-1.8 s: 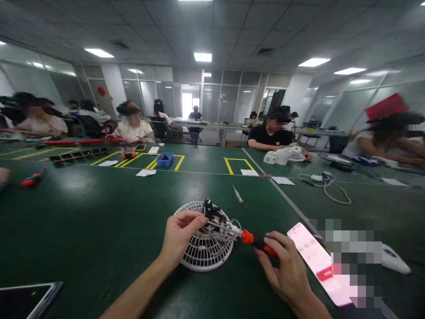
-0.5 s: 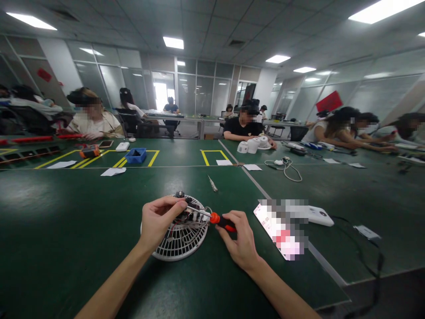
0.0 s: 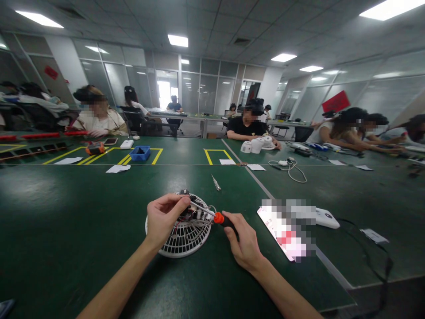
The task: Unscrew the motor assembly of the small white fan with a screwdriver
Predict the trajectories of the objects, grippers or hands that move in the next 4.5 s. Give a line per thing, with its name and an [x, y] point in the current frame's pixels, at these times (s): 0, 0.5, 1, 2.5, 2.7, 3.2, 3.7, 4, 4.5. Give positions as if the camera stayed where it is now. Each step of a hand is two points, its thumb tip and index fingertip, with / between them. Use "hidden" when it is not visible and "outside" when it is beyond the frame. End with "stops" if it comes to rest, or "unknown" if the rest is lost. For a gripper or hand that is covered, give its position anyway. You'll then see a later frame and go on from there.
red and black screwdriver: [221, 219] [223, 223] [225, 223] [225, 221] [226, 221] [230, 219] [250, 215] [231, 205] [232, 204]
left hand: [190, 198]/[188, 200] [189, 200]/[189, 201] [188, 199]/[190, 202] [189, 201]/[191, 199] [189, 202]/[191, 201] [187, 204]/[189, 191] [192, 205]/[194, 191] [259, 317]/[268, 303] [242, 305]/[245, 298]
right hand: [228, 228]/[222, 214] [228, 230]/[221, 220] [223, 228]/[227, 221] [226, 226]/[222, 218] [226, 226]/[224, 219] [230, 224]/[228, 217] [250, 218]/[248, 217] [233, 206]/[232, 210] [233, 206]/[232, 210]

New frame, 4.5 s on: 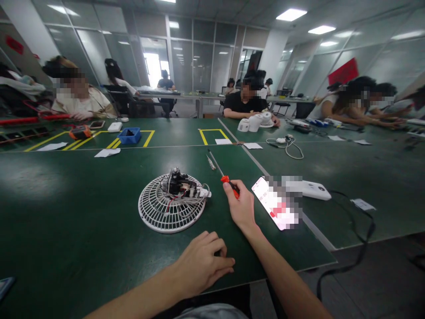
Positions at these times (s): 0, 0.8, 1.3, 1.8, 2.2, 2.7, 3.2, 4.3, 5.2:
red and black screwdriver: [226, 181] [224, 196] [225, 197] [229, 192] [226, 185] [223, 187] [233, 185] [229, 190] [231, 191]
tiny metal screw: hidden [181, 170] [185, 173] [187, 173] [188, 171] [186, 172] [197, 169] hidden hidden
left hand: [234, 269]/[237, 263] [180, 165]/[179, 161] [184, 167]/[180, 163] [185, 168]/[180, 163] [187, 166]/[184, 162] [184, 170]/[186, 164] [182, 175]/[174, 157] [186, 184]/[179, 167] [190, 187]/[181, 171]
right hand: [226, 183]/[225, 187] [224, 199]/[221, 198] [224, 200]/[222, 196] [229, 195]/[228, 187] [227, 190]/[226, 177] [225, 192]/[221, 183] [232, 187]/[231, 183] [228, 191]/[225, 189] [231, 195]/[233, 190]

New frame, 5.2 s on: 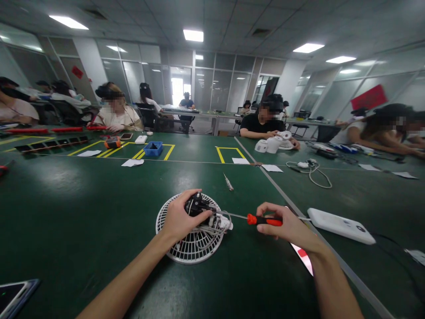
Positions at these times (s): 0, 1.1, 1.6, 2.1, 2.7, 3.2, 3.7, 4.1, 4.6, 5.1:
red and black screwdriver: [254, 220] [254, 220] [253, 219] [250, 216] [253, 215] [252, 215] [252, 216] [252, 216] [250, 210] [252, 213]
left hand: [210, 210]/[202, 191] [209, 210]/[202, 189] [208, 209]/[201, 188] [206, 208]/[197, 188] [207, 209]/[199, 189] [207, 210]/[199, 189] [208, 209]/[200, 189] [206, 209]/[200, 188] [201, 206]/[199, 189] [202, 206]/[199, 189]
right hand: [255, 224]/[256, 218] [255, 228]/[258, 220] [258, 229]/[257, 213] [264, 225]/[257, 199] [273, 216]/[263, 194] [266, 199]/[260, 196] [259, 205]/[260, 197] [265, 219]/[262, 200] [258, 201]/[265, 197] [264, 199]/[264, 212]

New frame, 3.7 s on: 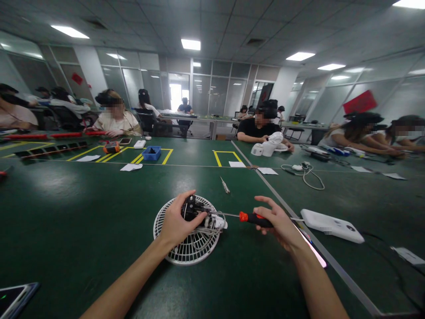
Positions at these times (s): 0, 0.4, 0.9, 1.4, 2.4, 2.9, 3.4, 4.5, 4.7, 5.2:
right hand: [251, 207]/[253, 198] [257, 219]/[255, 201] [251, 202]/[258, 199] [256, 200]/[257, 213] [261, 199]/[263, 216] [258, 200]/[262, 216] [257, 202]/[260, 215] [259, 203]/[258, 206] [262, 211]/[262, 201] [261, 206]/[259, 204]

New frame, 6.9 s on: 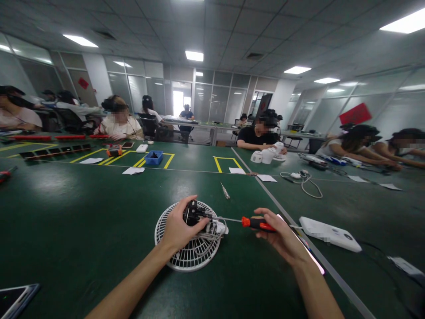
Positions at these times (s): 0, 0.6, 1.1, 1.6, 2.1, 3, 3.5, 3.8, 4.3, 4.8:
right hand: [261, 214]/[256, 212] [256, 216]/[253, 213] [257, 221]/[259, 209] [255, 210]/[262, 208] [248, 213]/[253, 211] [249, 208]/[246, 212] [248, 214]/[251, 211] [250, 210]/[250, 211] [252, 210]/[254, 209] [248, 216]/[255, 209]

